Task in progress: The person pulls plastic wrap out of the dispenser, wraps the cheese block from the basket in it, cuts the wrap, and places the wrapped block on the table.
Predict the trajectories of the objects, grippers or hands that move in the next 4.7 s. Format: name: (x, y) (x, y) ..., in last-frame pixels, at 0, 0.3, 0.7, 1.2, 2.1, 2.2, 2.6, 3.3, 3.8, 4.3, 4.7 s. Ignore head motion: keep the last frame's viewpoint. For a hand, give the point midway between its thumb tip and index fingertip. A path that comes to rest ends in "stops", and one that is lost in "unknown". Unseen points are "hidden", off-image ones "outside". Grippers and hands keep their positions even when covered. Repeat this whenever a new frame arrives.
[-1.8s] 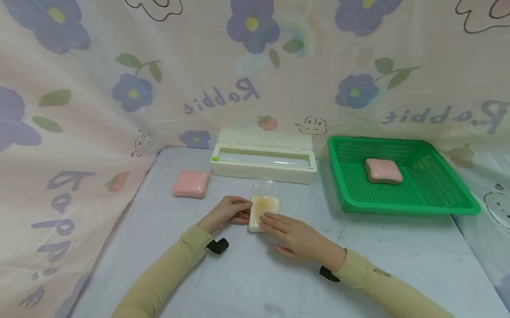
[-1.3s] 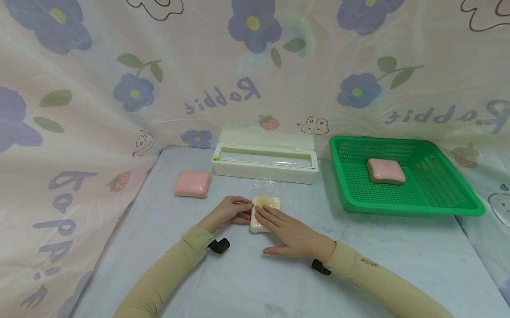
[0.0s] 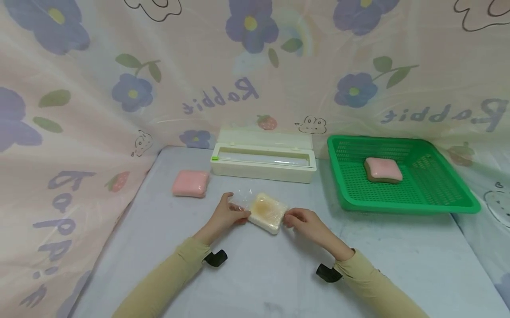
left hand: (243, 204) (234, 206) (253, 179) (253, 192) (254, 208) (254, 208) (254, 208) (253, 208) (254, 204) stops
right hand: (286, 219) (288, 208) (288, 231) (287, 211) (274, 239) (265, 242) (255, 244) (264, 244) (264, 218) (266, 208) (268, 209)

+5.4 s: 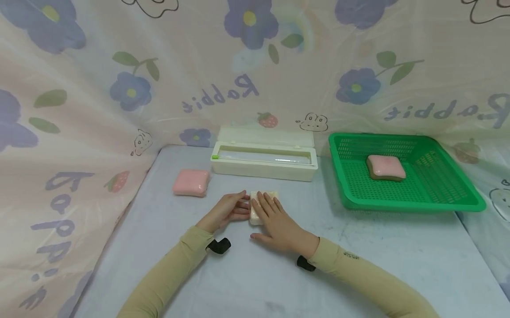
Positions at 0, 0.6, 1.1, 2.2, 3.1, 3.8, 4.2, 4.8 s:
white cheese block in plastic wrap: (265, 208) (268, 199) (254, 210) (185, 211) (192, 212) stops
left hand: (250, 197) (248, 196) (241, 208) (170, 210) (179, 184) (231, 154) (236, 150) (240, 156)
right hand: (254, 219) (271, 196) (262, 202) (210, 206) (234, 203) (306, 156) (304, 157) (298, 162)

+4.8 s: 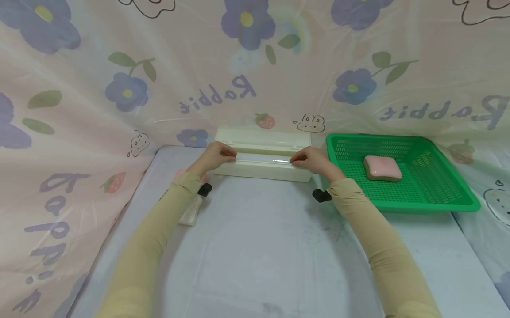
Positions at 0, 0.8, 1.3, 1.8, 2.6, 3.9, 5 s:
clear plastic wrap sheet: (263, 160) (263, 160) (264, 159) (263, 158) (263, 158) (264, 154) (265, 142)
left hand: (237, 157) (237, 157) (238, 155) (239, 152) (239, 150) (238, 147) (235, 124)
right hand: (295, 163) (294, 163) (294, 161) (292, 163) (290, 162) (294, 152) (305, 127)

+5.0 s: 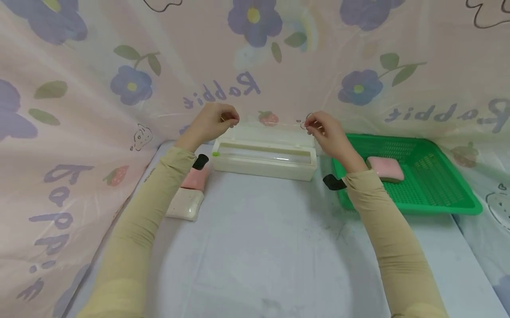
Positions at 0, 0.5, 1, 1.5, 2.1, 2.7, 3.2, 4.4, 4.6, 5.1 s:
clear plastic wrap sheet: (269, 140) (271, 134) (272, 131) (268, 137) (267, 139) (266, 169) (260, 199) (258, 206) stops
left hand: (240, 121) (239, 114) (235, 110) (224, 123) (212, 121) (210, 175) (209, 226) (215, 247) (214, 246) (213, 240)
right hand: (309, 126) (315, 118) (320, 114) (321, 119) (326, 126) (323, 181) (301, 245) (294, 263) (296, 267) (303, 276)

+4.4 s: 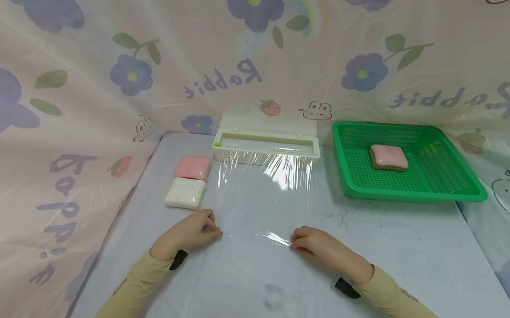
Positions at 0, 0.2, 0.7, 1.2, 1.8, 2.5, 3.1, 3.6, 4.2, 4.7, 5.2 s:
pink cheese block with brown base: (389, 157) (389, 157) (389, 157) (389, 157) (389, 157) (389, 157) (389, 157) (387, 156) (385, 153) (383, 132) (294, 164)
right hand: (297, 252) (299, 256) (305, 264) (303, 262) (303, 264) (308, 271) unknown

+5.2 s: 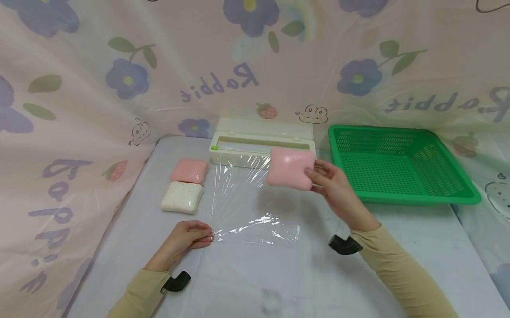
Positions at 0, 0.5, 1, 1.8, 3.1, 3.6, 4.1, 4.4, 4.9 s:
pink cheese block with brown base: (291, 169) (255, 207) (255, 209) (257, 209) (257, 205) stops
clear plastic wrap sheet: (257, 200) (257, 200) (257, 200) (258, 200) (260, 194) (261, 189) stops
left hand: (211, 234) (211, 233) (211, 233) (211, 232) (212, 216) (217, 207) (213, 202) (234, 213) (248, 219)
right hand: (309, 167) (270, 205) (271, 207) (274, 213) (299, 226) (297, 216) (291, 216) (273, 219) (267, 216)

